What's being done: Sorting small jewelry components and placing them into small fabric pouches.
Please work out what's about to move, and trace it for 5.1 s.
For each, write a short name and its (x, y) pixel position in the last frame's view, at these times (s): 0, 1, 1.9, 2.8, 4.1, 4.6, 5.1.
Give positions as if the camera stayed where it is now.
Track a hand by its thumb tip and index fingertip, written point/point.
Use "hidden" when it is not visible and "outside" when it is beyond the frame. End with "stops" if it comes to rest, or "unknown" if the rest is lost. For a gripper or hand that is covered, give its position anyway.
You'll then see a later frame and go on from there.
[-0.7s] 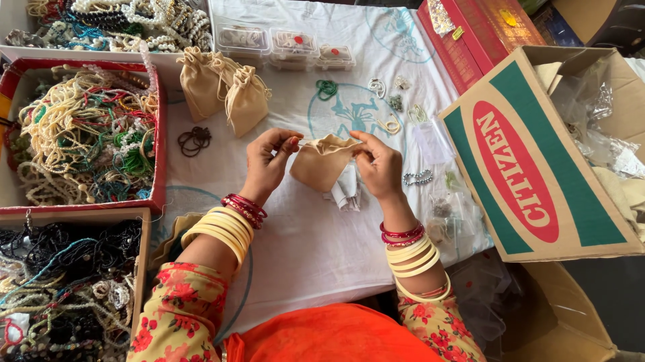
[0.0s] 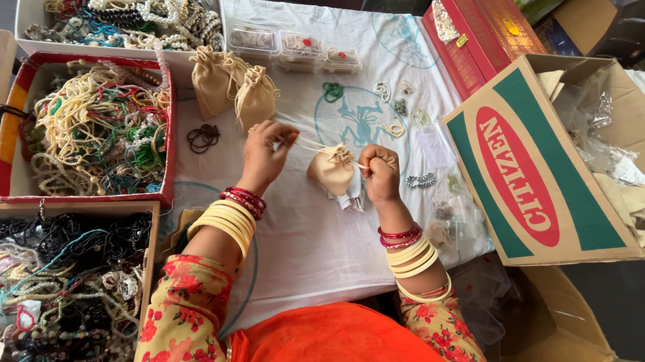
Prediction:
beige drawstring pouch: (332, 170) (257, 105) stops
beige drawstring pouch: hidden hidden hidden (321, 161) (322, 126) (313, 137) (320, 147)
left hand: (293, 134)/(292, 130) (264, 114)/(237, 91) (228, 82)/(211, 66) (285, 114)/(281, 108) (324, 146)/(317, 146) (322, 149)/(318, 153) (318, 155)/(315, 157)
right hand: (370, 165)/(367, 169) (347, 160)/(339, 158) (255, 242)/(246, 241) (358, 153)/(353, 140) (336, 155)/(352, 126) (328, 159)/(328, 132) (343, 150)/(333, 134)

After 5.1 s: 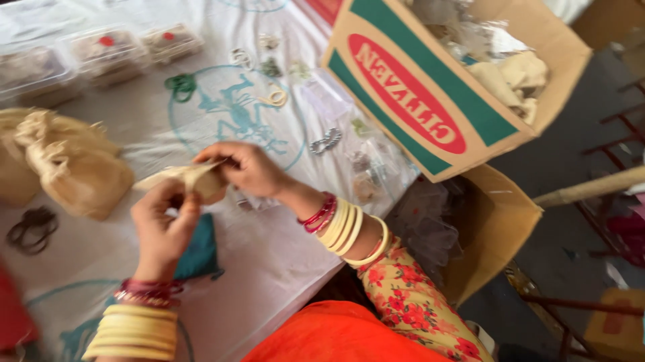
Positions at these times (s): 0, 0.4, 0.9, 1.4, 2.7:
beige drawstring pouch: (192, 181) (212, 207) (195, 191) (192, 188) (177, 195)
left hand: (194, 193)/(193, 196) (233, 216)/(202, 179) (201, 203)/(178, 168) (199, 195)/(172, 167) (190, 185)/(163, 164)
right hand: (221, 169)/(199, 159) (225, 180)/(213, 183) (326, 152)/(322, 140) (363, 196)/(373, 176) (197, 195)/(175, 174)

